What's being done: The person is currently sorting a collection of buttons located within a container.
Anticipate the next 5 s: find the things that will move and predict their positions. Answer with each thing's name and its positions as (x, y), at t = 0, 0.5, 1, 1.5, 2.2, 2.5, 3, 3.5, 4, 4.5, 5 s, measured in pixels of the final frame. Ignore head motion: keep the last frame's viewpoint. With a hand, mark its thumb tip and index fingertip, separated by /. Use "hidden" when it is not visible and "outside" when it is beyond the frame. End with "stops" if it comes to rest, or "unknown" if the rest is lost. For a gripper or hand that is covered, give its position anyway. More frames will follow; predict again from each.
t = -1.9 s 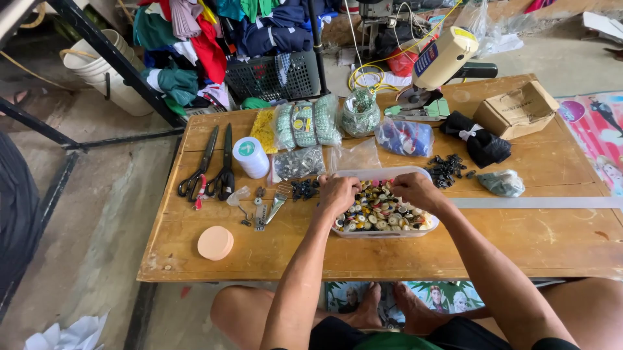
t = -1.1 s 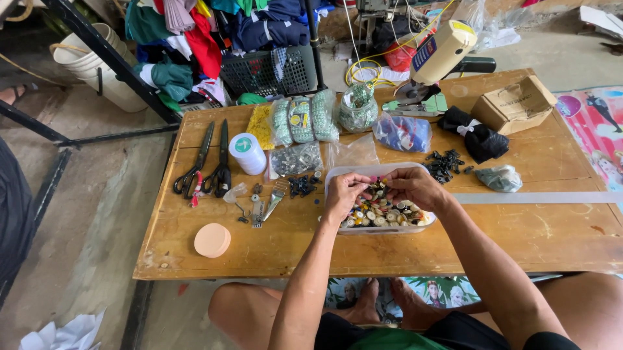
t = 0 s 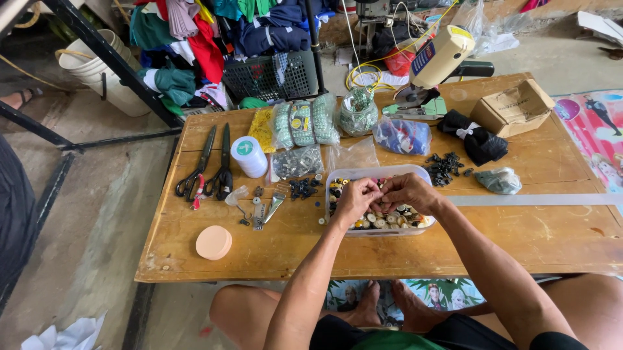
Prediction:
small black button: (381, 193) (433, 160) hidden hidden hidden hidden hidden hidden hidden hidden hidden
small dark button: hidden hidden hidden hidden (378, 181) (374, 180) (374, 180) (303, 186) hidden hidden hidden
small black button: hidden hidden hidden hidden hidden hidden hidden hidden hidden (380, 194) (418, 167)
left hand: (382, 191)/(381, 192) (375, 196)/(385, 189) (375, 195)/(377, 196) (379, 186)/(381, 184) (378, 182)/(381, 178) (369, 178)/(378, 178) (374, 182)/(377, 178) (302, 186)/(304, 182) (333, 178)/(337, 175) (377, 194)/(379, 176) (356, 187)/(365, 183)
right hand: (382, 202)/(380, 195) (439, 162)/(440, 159) (413, 177)/(412, 173) (393, 186)/(393, 185) (380, 182)/(381, 180) (385, 180)/(384, 175) (385, 178)/(385, 180) (389, 193)/(389, 191) (382, 189)/(382, 183) (378, 199)/(377, 190) (413, 170)/(417, 164)

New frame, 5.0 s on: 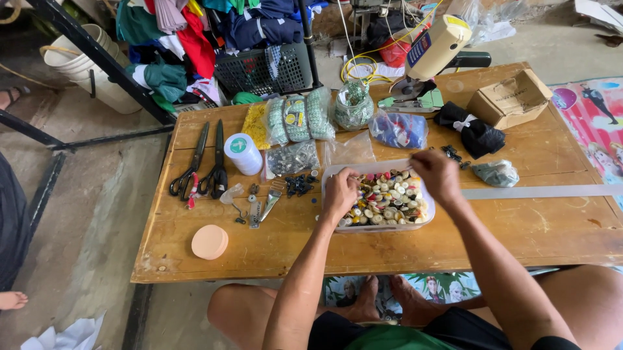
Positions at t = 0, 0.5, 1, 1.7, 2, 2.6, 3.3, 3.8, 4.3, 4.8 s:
small black button: (413, 159) (455, 151) hidden hidden hidden hidden hidden hidden hidden hidden
left hand: (351, 181)/(360, 177) (384, 213)/(385, 202) (379, 220)/(378, 198) (370, 199)/(364, 200) (370, 191)/(372, 191) (374, 190)/(375, 192) (337, 175)/(343, 180) (331, 175)/(339, 179) (331, 175)/(338, 177) (354, 179)/(359, 180)
right hand: (408, 163)/(411, 157) (455, 153)/(460, 147) (396, 203)/(394, 193) (399, 184)/(400, 186) (386, 204)/(384, 196) (380, 184)/(381, 189) (362, 188)/(362, 186) (351, 188)/(352, 184) (342, 188)/(342, 186) (369, 183)/(367, 184)

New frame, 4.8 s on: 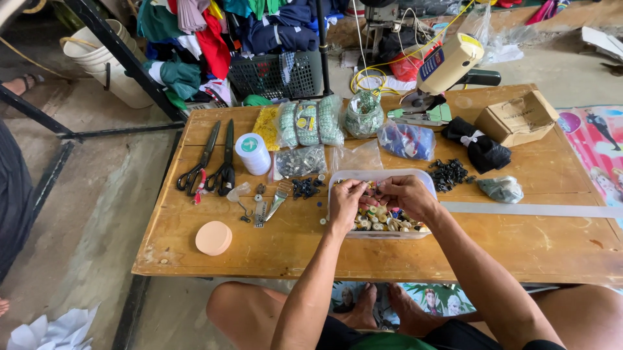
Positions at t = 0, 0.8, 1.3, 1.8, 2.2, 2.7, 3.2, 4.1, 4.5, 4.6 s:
small black button: (375, 186) (377, 195) (459, 165) hidden hidden hidden hidden hidden hidden hidden
left hand: (365, 183)/(370, 185) (379, 191)/(378, 196) (356, 181)/(362, 178) (363, 191)/(361, 192) (357, 189)/(360, 190) (363, 178)/(367, 175) (374, 186)/(369, 183) (368, 191)/(372, 191) (371, 182)/(378, 183) (371, 179)/(378, 182)
right hand: (379, 188)/(377, 189) (378, 200)/(380, 192) (462, 171)/(464, 162) (408, 174)/(406, 168) (375, 197)/(368, 187) (383, 191)/(379, 189) (371, 197)/(368, 189) (388, 179)/(388, 175) stops

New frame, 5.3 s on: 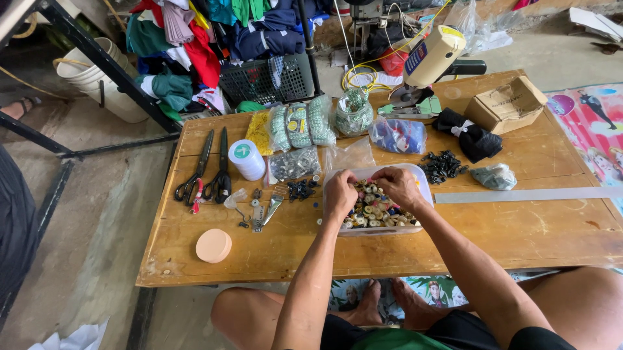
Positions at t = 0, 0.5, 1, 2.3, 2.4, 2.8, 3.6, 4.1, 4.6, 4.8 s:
small black button: (372, 181) (370, 181) (370, 181) (377, 178) (382, 180) (391, 182) (400, 174) (401, 173) (421, 162) (443, 154)
left hand: (349, 184)/(357, 182) (351, 198)/(355, 198) (360, 195)/(361, 195) (349, 181)/(355, 178) (353, 190)/(357, 182) (361, 197)/(365, 191) (368, 195)/(370, 188) (376, 180)/(377, 176) (363, 174)/(364, 173) (350, 169)/(348, 167)
right hand: (378, 182)/(372, 179) (377, 183)/(372, 180) (374, 183)/(372, 180) (382, 183)/(381, 177) (386, 184)/(386, 180) (391, 189)/(391, 180) (400, 179)/(400, 175) (401, 177)/(401, 174) (426, 159)/(426, 156) (447, 151)/(448, 150)

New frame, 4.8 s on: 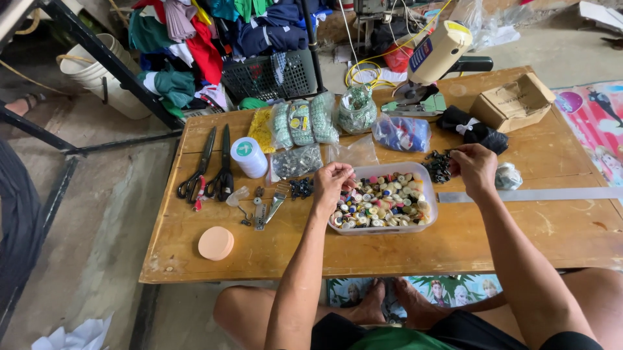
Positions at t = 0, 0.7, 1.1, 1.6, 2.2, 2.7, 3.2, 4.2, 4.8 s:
left hand: (353, 169)/(351, 167) (388, 180)/(386, 179) (376, 173)/(378, 177) (328, 189)/(331, 194) (300, 179)/(296, 178) (334, 182)/(337, 179) (351, 179)/(355, 176) (360, 178)/(361, 175) (339, 185)/(338, 187)
right hand: (453, 152)/(454, 151) (387, 185)/(384, 174) (404, 177)/(402, 176) (457, 151)/(456, 151) (412, 176)/(409, 173) (410, 179)/(410, 175) (408, 180)/(406, 177) (377, 184)/(376, 175) (381, 187)/(379, 181)

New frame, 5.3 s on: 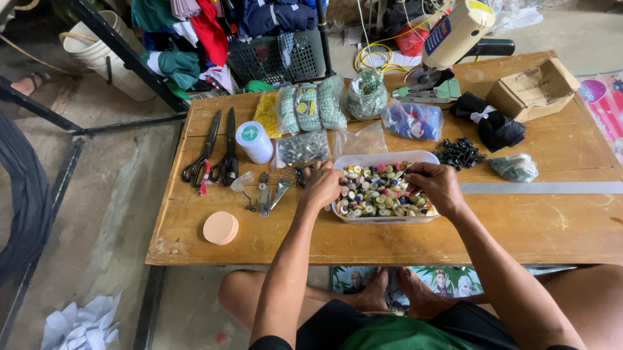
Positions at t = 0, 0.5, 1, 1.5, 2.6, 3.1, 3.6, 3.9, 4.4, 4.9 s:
small dark button: hidden (382, 180) (368, 172) (310, 165) hidden hidden hidden hidden hidden hidden
left hand: (345, 190)/(342, 185) (383, 189)/(386, 178) (367, 171)/(369, 173) (308, 164)/(311, 163) (363, 187)/(363, 188) (347, 181)/(359, 173) (359, 184)/(365, 182) (365, 177)/(367, 176) (373, 187)/(374, 183) (352, 170)/(356, 171)
right hand: (407, 177)/(406, 173) (389, 180)/(389, 177) (398, 181)/(396, 173) (404, 180)/(403, 172) (448, 149)/(446, 144) (380, 173)/(373, 174) (388, 183)/(392, 178) (391, 185)/(389, 183) (385, 191)/(380, 182) (419, 166)/(419, 167)

